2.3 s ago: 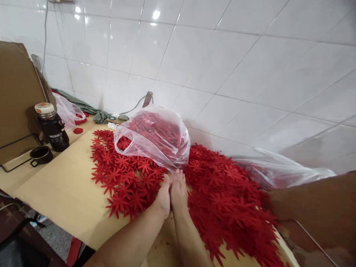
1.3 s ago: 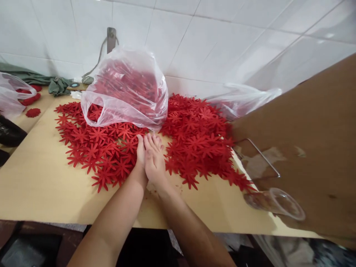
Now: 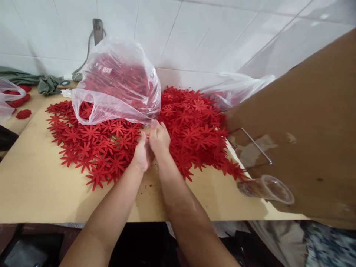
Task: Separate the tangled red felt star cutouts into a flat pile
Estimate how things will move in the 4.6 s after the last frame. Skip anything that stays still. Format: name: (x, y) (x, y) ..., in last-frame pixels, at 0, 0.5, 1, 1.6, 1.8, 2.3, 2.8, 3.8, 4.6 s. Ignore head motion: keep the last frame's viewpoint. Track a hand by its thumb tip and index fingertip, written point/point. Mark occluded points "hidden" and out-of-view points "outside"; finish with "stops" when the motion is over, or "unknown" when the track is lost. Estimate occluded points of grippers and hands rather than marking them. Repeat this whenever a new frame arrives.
stack of red felt star cutouts: hidden hidden (145, 144) (155, 141) (153, 140) (154, 141) (164, 136) (165, 140) (161, 139)
left hand: (142, 130)/(159, 127) (133, 134)/(142, 121) (146, 134)/(152, 133) (152, 140)/(156, 131) (152, 140)/(156, 132) (146, 129)/(160, 131) (162, 137)/(164, 135) (166, 143)/(167, 142) (167, 140)/(164, 138)
right hand: (153, 121)/(150, 119) (134, 138)/(136, 124) (147, 134)/(147, 120) (166, 144)/(162, 141) (182, 137)/(178, 134) (151, 149)/(150, 135) (168, 138)/(168, 136) (188, 131)/(187, 133) (181, 132)/(180, 133)

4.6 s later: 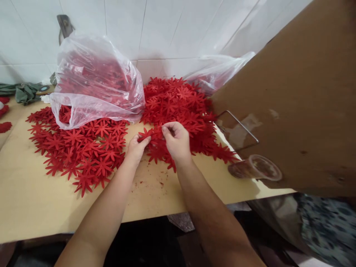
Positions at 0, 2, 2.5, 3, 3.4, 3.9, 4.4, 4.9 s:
stack of red felt star cutouts: (147, 136) (154, 136) (155, 136) (152, 135) (154, 134) stops
left hand: (152, 136)/(149, 135) (153, 138)/(156, 137) (148, 134)/(153, 135) (146, 134)/(145, 135) (152, 135)/(152, 136) (149, 135)/(148, 133) (145, 132)/(147, 132) (141, 130)/(147, 131)

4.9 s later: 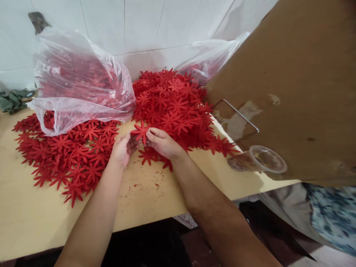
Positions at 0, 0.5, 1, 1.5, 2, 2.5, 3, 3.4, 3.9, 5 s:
left hand: (130, 130)/(136, 131) (131, 130)/(137, 133) (135, 130)/(134, 139) (137, 130)/(137, 135) (138, 134)/(137, 136) (137, 133)/(133, 130) (134, 132)/(128, 133) (144, 140)/(146, 137) (141, 138)/(142, 132) (140, 135)/(140, 133)
right hand: (146, 134)/(143, 136) (144, 135)/(142, 139) (137, 141)/(142, 136) (138, 139)/(140, 135) (138, 137)/(139, 135) (141, 136)/(146, 138) (145, 131)/(149, 131) (145, 130)/(143, 139) (143, 133)/(143, 137) (141, 138)/(142, 144)

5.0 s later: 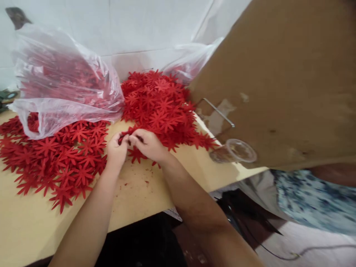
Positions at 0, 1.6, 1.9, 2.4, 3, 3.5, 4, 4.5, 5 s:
stack of red felt star cutouts: (127, 136) (125, 136) (127, 137) (129, 139) (137, 135) (117, 133) (118, 133) (130, 138) (138, 135)
left hand: (129, 135)/(129, 134) (127, 136)/(128, 134) (132, 136)/(131, 136) (130, 137)/(129, 138) (136, 140)/(137, 138) (114, 134)/(113, 136) (119, 130)/(117, 135) (128, 136)/(131, 133) (139, 139)/(138, 135)
right hand: (130, 139)/(131, 144) (224, 147)/(239, 154) (175, 135)/(173, 129) (131, 143)/(132, 146) (139, 140)/(138, 144) (140, 138)/(141, 143) (129, 156)/(130, 146) (141, 137)/(142, 138) (148, 131)/(156, 145)

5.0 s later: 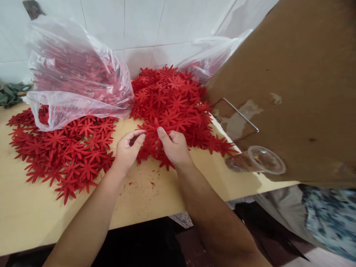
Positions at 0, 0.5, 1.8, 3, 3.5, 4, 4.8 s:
stack of red felt star cutouts: (146, 132) (134, 133) (147, 136) (126, 129) (142, 135) (142, 134) (146, 134)
left hand: (147, 136)/(146, 133) (138, 131)/(136, 134) (149, 139)/(149, 137) (126, 130)/(125, 131) (141, 136)/(139, 131) (140, 136)/(137, 133) (146, 138)/(145, 136)
right hand: (158, 128)/(165, 144) (170, 124)/(165, 129) (155, 131)/(163, 143) (154, 134)/(155, 135) (155, 132)/(158, 140) (155, 132)/(157, 130) (153, 132)/(154, 136)

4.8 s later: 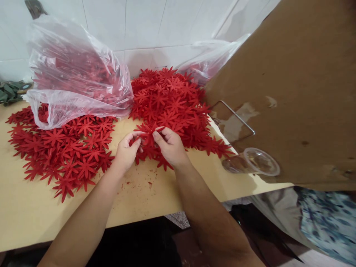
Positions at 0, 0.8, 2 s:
stack of red felt star cutouts: (145, 134) (145, 138) (129, 139)
left hand: (144, 138)/(143, 136) (149, 138)/(146, 139) (132, 133)/(132, 137)
right hand: (151, 132)/(152, 136) (152, 131)/(160, 143) (151, 132)/(160, 144)

